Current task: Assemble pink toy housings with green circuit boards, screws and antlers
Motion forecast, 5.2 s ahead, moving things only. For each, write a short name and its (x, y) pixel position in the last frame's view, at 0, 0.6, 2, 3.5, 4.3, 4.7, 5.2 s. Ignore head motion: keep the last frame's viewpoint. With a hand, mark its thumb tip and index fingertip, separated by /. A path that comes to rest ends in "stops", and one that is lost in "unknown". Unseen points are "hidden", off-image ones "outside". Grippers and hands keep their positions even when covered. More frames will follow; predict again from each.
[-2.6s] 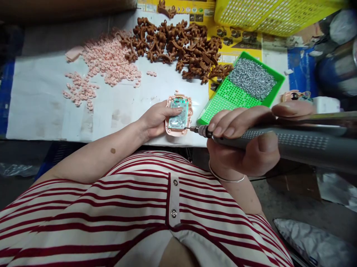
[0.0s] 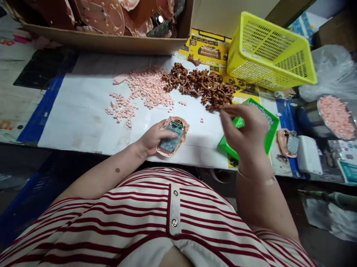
pink toy housing with fitted circuit board: (172, 136) (169, 130) (174, 138) (175, 145) (175, 146) (174, 144) (66, 112)
brown antler piece: hidden (193, 110) (186, 115) (186, 127) (186, 130) (186, 124) (61, 83)
left hand: (180, 136)/(183, 125) (173, 126)/(178, 119) (184, 136)/(185, 128) (184, 145)/(184, 142) (183, 150)/(184, 144) (182, 143)/(184, 137) (89, 106)/(81, 96)
right hand: (212, 109)/(210, 108) (186, 114)/(186, 113) (191, 124)/(195, 119) (184, 126)/(186, 125) (183, 128)/(189, 130) (191, 129)/(191, 128) (189, 127)/(189, 127)

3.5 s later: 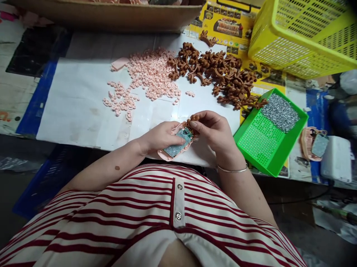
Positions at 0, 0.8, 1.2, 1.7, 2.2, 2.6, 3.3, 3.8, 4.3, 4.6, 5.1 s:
pink toy housing with fitted circuit board: (178, 142) (178, 144) (177, 142) (60, 104) outside hidden hidden outside stops
brown antler piece: (191, 123) (191, 127) (192, 120) (40, 68) outside hidden hidden outside stops
pink toy housing shell: hidden hidden hidden hidden hidden hidden hidden (193, 60) (202, 104) (192, 108) (167, 82)
green circuit board with brown back: hidden hidden hidden hidden hidden hidden hidden (191, 87) (180, 129) (187, 144) (176, 145)
small round black speaker: hidden hidden hidden hidden hidden hidden hidden (208, 104) (188, 122) (200, 153) (183, 142)
left hand: (188, 143)/(189, 140) (187, 149)/(189, 142) (186, 142)/(189, 135) (80, 98)/(72, 85) outside outside unknown
right hand: (189, 123)/(192, 121) (189, 125)/(195, 126) (198, 127)/(197, 125) (195, 122)/(195, 122) (181, 120)/(183, 123) (182, 120)/(181, 125) (181, 119)/(178, 125) (198, 93)/(203, 57) (218, 111)/(202, 93) (240, 109)/(206, 98) (190, 142)/(176, 137)

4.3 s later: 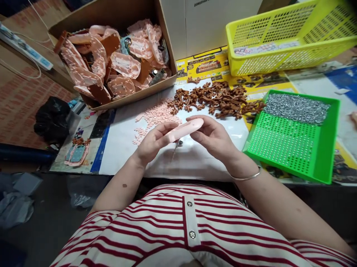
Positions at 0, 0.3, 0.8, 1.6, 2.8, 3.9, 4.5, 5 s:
pink toy housing shell: (185, 130) (178, 134) (156, 126) (176, 147) (167, 161) (177, 167) (179, 172) (168, 155)
green circuit board with brown back: (176, 149) (182, 158) (172, 160) (203, 174) hidden hidden hidden (193, 159)
small round black speaker: (180, 143) (194, 164) (186, 158) (201, 147) (193, 155) (190, 151) (182, 157) (166, 144)
left hand: (171, 136)/(179, 126) (173, 154)/(185, 133) (145, 135)/(167, 121) (165, 148)/(187, 147) (164, 145)/(179, 136) (162, 192)/(177, 138) (187, 157)/(185, 154) (172, 142)/(169, 139)
right hand: (188, 133)/(186, 122) (204, 127)/(192, 123) (189, 157)/(183, 156) (201, 155)/(194, 149) (190, 166)/(189, 157) (194, 153)/(189, 149) (187, 165)/(180, 150) (191, 172)/(187, 145)

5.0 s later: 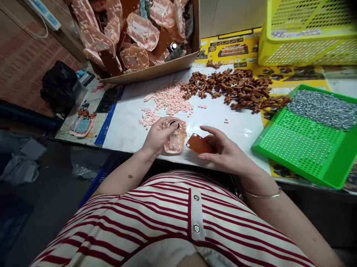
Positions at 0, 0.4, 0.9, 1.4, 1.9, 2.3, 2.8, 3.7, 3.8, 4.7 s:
pink toy housing shell: (175, 136) (179, 153) (183, 157) (184, 155) (186, 154) (186, 153) (187, 153) (188, 155) (188, 155) (189, 151)
green circuit board with brown back: (200, 145) (200, 150) (204, 126) (210, 135) (208, 140) (210, 133) (215, 135) (204, 142) (204, 142) (194, 148)
small round black speaker: (175, 125) (185, 141) (188, 143) (188, 142) (191, 141) (191, 141) (193, 141) (189, 141) (189, 140) (186, 136)
left hand: (182, 123)/(178, 121) (191, 137)/(190, 137) (200, 149)/(196, 141) (196, 147)/(193, 139) (194, 144)/(194, 138) (193, 144)/(194, 139) (193, 145)/(196, 138) (192, 145)/(195, 137) (192, 146)/(195, 138) (191, 142)/(193, 134)
right hand: (196, 156)/(195, 130) (220, 183)/(195, 147) (201, 124)/(205, 127) (206, 145)/(212, 130) (207, 140)/(209, 140) (207, 128)/(213, 135) (212, 127)/(218, 137) (207, 145)/(201, 143) (208, 145)/(201, 143) (202, 155)/(191, 150)

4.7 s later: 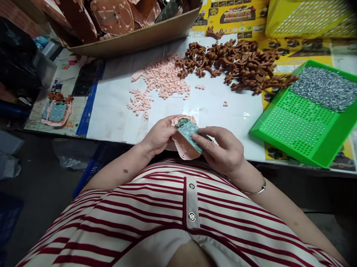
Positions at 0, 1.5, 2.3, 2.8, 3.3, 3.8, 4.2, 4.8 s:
pink toy housing shell: (186, 139) (184, 133) (190, 133) (192, 135) (191, 134) (191, 133) (207, 136) (255, 153)
green circuit board with brown back: (192, 135) (187, 134) (191, 133) (193, 136) (193, 134) (192, 134) (207, 136) (254, 155)
small round black speaker: (183, 122) (182, 118) (192, 118) (194, 120) hidden hidden hidden hidden
left hand: (188, 128)/(189, 119) (182, 133)/(188, 116) (196, 130)/(197, 123) (201, 132)/(202, 121) (202, 135)/(200, 121) (202, 135)/(200, 120) (218, 140)/(219, 126) (272, 163)/(271, 149)
right hand: (200, 143)/(190, 137) (191, 146)/(184, 138) (183, 146)/(192, 115) (186, 152)/(194, 119) (194, 144)/(192, 118) (195, 140)/(191, 118) unknown

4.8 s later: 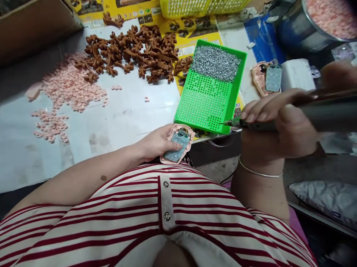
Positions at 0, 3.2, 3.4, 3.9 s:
electric screwdriver: (312, 116) (297, 102) (293, 103) (293, 108)
pink toy housing shell: (177, 145) (176, 144) (176, 144) (165, 142)
green circuit board with brown back: (177, 146) (177, 145) (177, 145) (166, 143)
left hand: (187, 150)/(189, 135) (186, 147)/(189, 136) (186, 147)/(190, 136) (174, 143)/(176, 128)
right hand: (279, 110)/(326, 70) (242, 104)/(253, 90) (236, 104)/(253, 87) (242, 104)/(254, 91)

